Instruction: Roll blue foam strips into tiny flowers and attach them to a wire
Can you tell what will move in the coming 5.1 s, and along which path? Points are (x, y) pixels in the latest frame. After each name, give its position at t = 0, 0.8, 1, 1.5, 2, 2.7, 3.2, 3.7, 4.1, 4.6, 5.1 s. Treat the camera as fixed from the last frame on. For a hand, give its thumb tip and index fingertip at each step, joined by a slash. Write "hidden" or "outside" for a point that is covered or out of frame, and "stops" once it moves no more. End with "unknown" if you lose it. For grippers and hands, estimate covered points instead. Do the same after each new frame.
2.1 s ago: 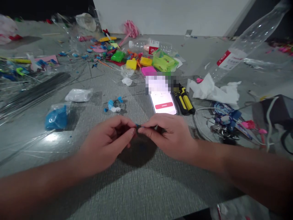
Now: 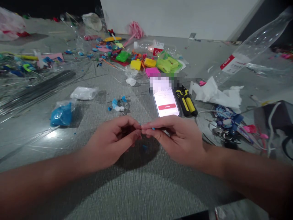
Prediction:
small blue foam rose: (145, 147) (145, 147) (145, 147) (145, 147) hidden hidden hidden hidden (137, 148) (142, 153) (142, 147)
blue foam petal: (152, 129) hidden hidden hidden (141, 141) (143, 148) (148, 140) (155, 130) (166, 148) (150, 158) (149, 153)
left hand: (142, 132)/(142, 133) (142, 135)/(143, 139) (143, 136)/(144, 140) (143, 136)/(142, 143) (139, 139)/(140, 145) (141, 145)/(143, 146) (140, 144)/(142, 144) (142, 152)/(149, 148) (139, 153)/(141, 146) (143, 160)/(145, 151) (142, 156)/(143, 145)
right hand: (150, 131)/(147, 127) (149, 138)/(140, 138) (145, 142)/(141, 142) (147, 140)/(139, 141) (146, 141)/(141, 140) (147, 157)/(144, 138) (149, 136)/(148, 136) (154, 135)/(150, 134) (160, 155)/(165, 159) (147, 166)/(158, 167) (147, 160)/(152, 164)

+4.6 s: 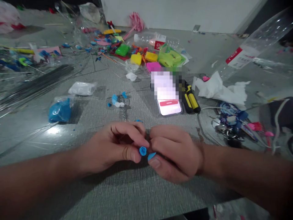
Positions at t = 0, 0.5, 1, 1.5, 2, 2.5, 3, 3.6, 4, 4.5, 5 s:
small blue foam rose: (143, 151) (143, 145) (143, 144) (144, 145) (143, 150) (144, 149) (148, 147) (148, 149) (146, 152) (146, 157) (145, 159)
blue foam petal: (152, 156) (150, 151) (150, 149) (150, 146) (149, 150) (149, 153) hidden hidden hidden hidden hidden
left hand: (144, 157)/(147, 148) (143, 154)/(144, 142) (145, 155)/(144, 142) (145, 156)/(144, 143) (144, 164)/(144, 148) (145, 160)/(147, 147) (147, 155)/(153, 140) (147, 154)/(151, 149) (146, 158)/(148, 155) (145, 166)/(152, 159) (145, 171)/(151, 163)
right hand: (148, 164)/(159, 165) (148, 157)/(153, 161) (148, 155)/(151, 159) (146, 152)/(148, 158) (146, 157)/(157, 163) (148, 169)/(164, 167) (148, 156)/(158, 163) (148, 157)/(161, 161) (147, 162)/(158, 162) (146, 166)/(160, 164) (149, 169)/(160, 163)

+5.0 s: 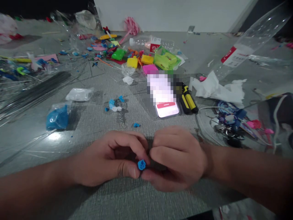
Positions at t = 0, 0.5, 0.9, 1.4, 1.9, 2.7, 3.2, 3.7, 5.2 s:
small blue foam rose: (141, 165) hidden hidden hidden hidden (145, 143) stops
right hand: (145, 175)/(158, 168) (146, 130)/(146, 129) (145, 129)/(146, 130) (145, 131)/(143, 129) (144, 133)/(141, 132) (149, 122)/(150, 130) (147, 129)/(142, 129) (150, 135)/(143, 133) (145, 133)/(143, 134)

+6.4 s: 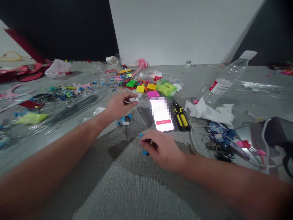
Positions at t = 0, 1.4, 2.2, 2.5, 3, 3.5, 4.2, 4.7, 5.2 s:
white foam clay lump: (134, 100) (140, 129) (128, 102) (129, 102) (129, 104) (127, 106) stops
left hand: (139, 102)/(138, 97) (140, 135)/(146, 131) (134, 104)/(132, 100) (131, 104)/(132, 99) (131, 106)/(132, 102) (130, 106)/(128, 95) (139, 139)/(143, 137) (139, 138)/(140, 138) (141, 140)/(145, 139)
right hand: (143, 143)/(141, 143) (148, 135)/(146, 134) (149, 131)/(147, 128) (144, 135)/(145, 134) (146, 131)/(144, 130) (148, 131)/(145, 130) (142, 138)/(144, 136) (147, 132)/(146, 131) (146, 137)/(143, 133)

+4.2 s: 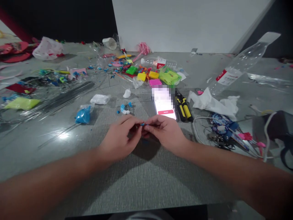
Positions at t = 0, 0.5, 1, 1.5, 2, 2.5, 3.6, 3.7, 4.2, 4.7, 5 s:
white foam clay lump: (127, 94) (127, 94) (127, 94) (127, 94) (127, 94) (127, 94) (125, 88) (127, 90) (127, 88) (119, 86) (119, 89)
left hand: (140, 128)/(144, 126) (140, 127)/(140, 127) (142, 129)/(147, 128) (141, 127)/(143, 126) (141, 127)/(142, 125) (144, 133)/(148, 130) (128, 93)/(131, 89) (128, 91)/(129, 90) (128, 83)/(127, 85) (120, 77)/(125, 79) (124, 88)/(121, 77)
right hand: (143, 126)/(146, 125) (149, 122)/(147, 120) (147, 126)/(144, 122) (148, 127)/(142, 124) (150, 128)/(143, 123) (149, 132)/(146, 129) (144, 131)/(144, 131) stops

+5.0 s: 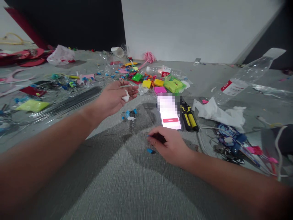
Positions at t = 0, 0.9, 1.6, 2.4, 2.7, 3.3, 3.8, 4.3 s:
white foam clay lump: (126, 96) (126, 88) (127, 93) (123, 90) (127, 94) (123, 88) (116, 89) (127, 94)
left hand: (131, 95)/(129, 84) (125, 81)/(128, 90) (133, 99)/(134, 88) (127, 79)/(132, 89) (129, 97)/(132, 87) (124, 82)/(124, 83) (116, 70)/(116, 89) (132, 98)/(133, 93)
right hand: (150, 138)/(149, 139) (150, 139)/(149, 140) (150, 140)/(149, 140) (150, 140)/(149, 140) (150, 140)/(149, 141) (149, 140)/(148, 141) (148, 141)/(148, 141) (155, 133)/(147, 131)

